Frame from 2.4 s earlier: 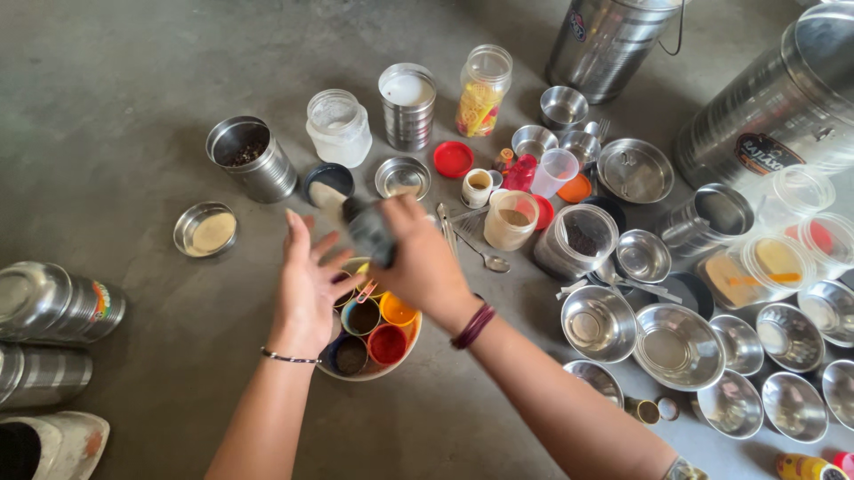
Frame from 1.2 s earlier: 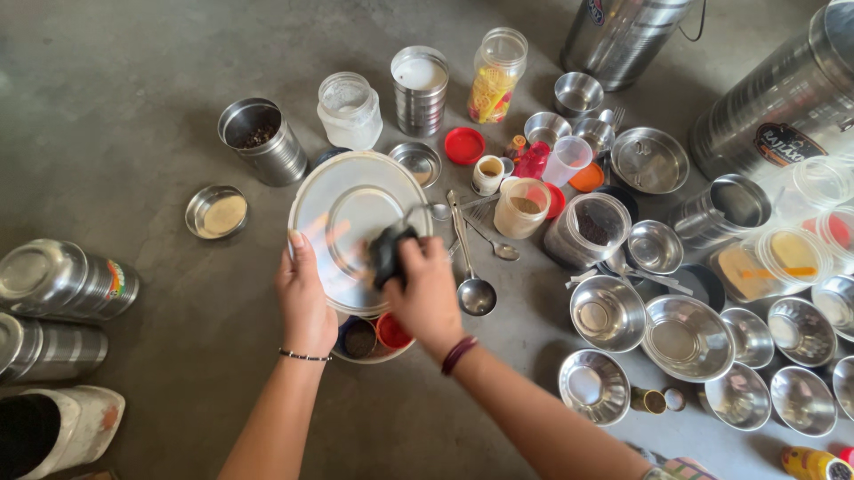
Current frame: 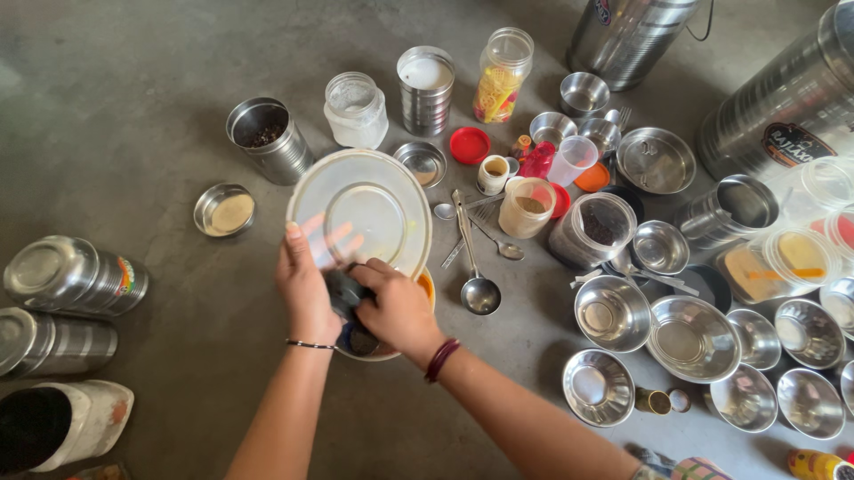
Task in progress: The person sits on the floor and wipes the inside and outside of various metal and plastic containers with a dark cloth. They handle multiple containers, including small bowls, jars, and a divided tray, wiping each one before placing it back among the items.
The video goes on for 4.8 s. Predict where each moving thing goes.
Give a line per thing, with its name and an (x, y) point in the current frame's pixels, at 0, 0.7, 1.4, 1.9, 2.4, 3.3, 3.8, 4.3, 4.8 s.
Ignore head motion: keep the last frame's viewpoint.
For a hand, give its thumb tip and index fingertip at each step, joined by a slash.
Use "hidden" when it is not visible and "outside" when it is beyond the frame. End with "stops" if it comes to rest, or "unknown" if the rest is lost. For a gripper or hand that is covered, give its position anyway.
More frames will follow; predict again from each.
dark cloth: (347, 292) (500, 241) stops
round translucent plastic lid: (360, 220) (353, 222) (376, 287) (373, 284) (376, 283) (376, 279) (374, 277) (373, 281) (294, 293)
round spice box with coloured cups: (376, 327) (376, 327) (376, 327) (376, 327) (376, 327) (376, 327) (376, 327) (330, 262) (246, 291)
left hand: (289, 229)/(321, 218) (335, 235)/(332, 214) (399, 338)/(411, 305) (401, 342)/(410, 305) (384, 293)/(372, 266) (392, 286)/(369, 251) (389, 287)/(368, 251) (367, 285)/(353, 256) (329, 315)/(306, 289)
right hand: (366, 302)/(348, 277) (416, 223)/(412, 229) (435, 298)/(444, 271) (430, 293)/(425, 257) (389, 288)/(380, 259) (383, 282)/(378, 248) (381, 283)/(377, 247) (391, 279)/(430, 237) (345, 287)/(365, 293)

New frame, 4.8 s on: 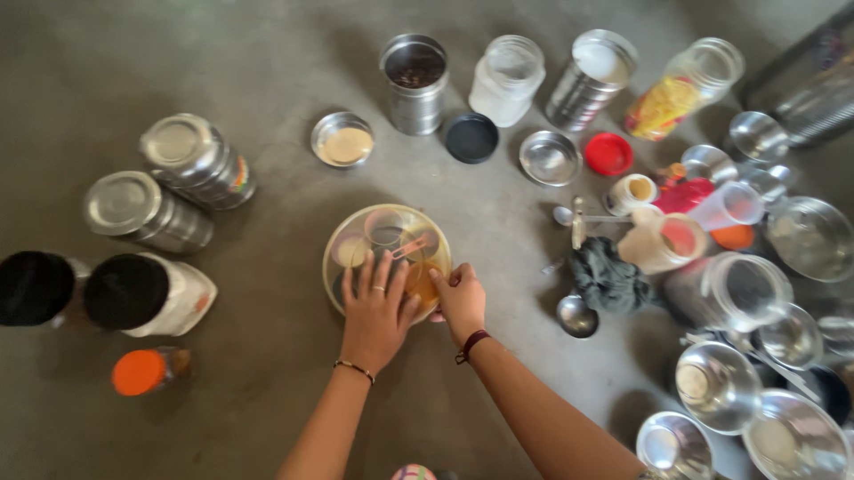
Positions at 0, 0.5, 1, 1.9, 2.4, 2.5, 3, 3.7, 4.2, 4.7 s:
dark cloth: (607, 276) (607, 276) (607, 276) (607, 276) (598, 278) (555, 251) (408, 207) (420, 222) (448, 277) (441, 284)
round translucent plastic lid: (387, 261) (289, 252) (266, 252) (243, 250) stops
round spice box with coloured cups: (387, 267) (291, 257) (269, 257) (246, 255) stops
shallow steel canister lid: (342, 140) (342, 140) (342, 140) (342, 140) (342, 140) (342, 140) (342, 140) (356, 183) (393, 238) (404, 245)
left hand: (414, 296)/(400, 261) (336, 295)/(331, 259) (314, 288)/(308, 253) (520, 284)/(521, 264) (536, 287)/(536, 268) (518, 273)/(518, 256) (389, 222)/(381, 204) (383, 227)/(382, 208) (406, 272)/(411, 264) (408, 279)/(415, 275)
right hand: (432, 270)/(447, 283) (344, 278)/(353, 247) (358, 300)/(330, 262) (535, 299)/(535, 256) (578, 271)/(579, 252) (544, 263)/(545, 242) (404, 237)/(397, 202) (417, 251)/(399, 222) (438, 297)/(430, 277) (443, 306)/(434, 276)

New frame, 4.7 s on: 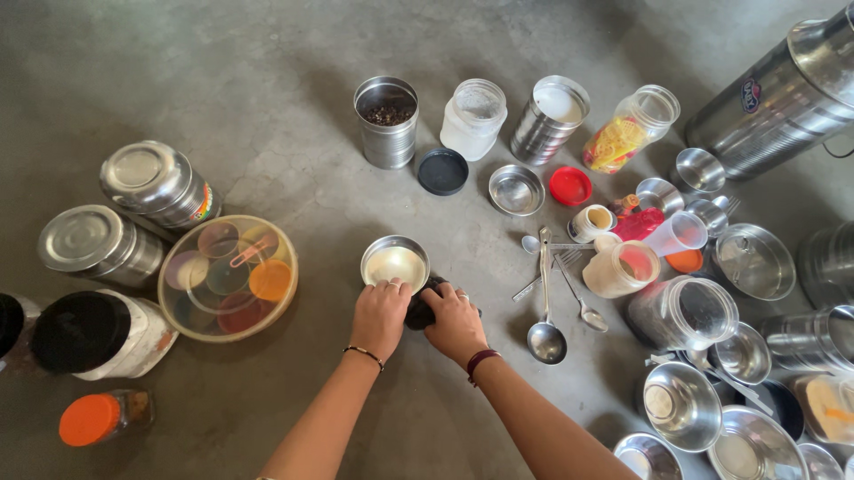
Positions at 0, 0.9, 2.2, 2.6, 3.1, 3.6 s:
shallow steel canister lid: (395, 265) (413, 262) outside outside outside outside
left hand: (398, 300)/(405, 296) (413, 300)/(421, 294) outside outside outside outside
right hand: (433, 326)/(423, 296) (422, 318)/(427, 279) outside outside outside outside

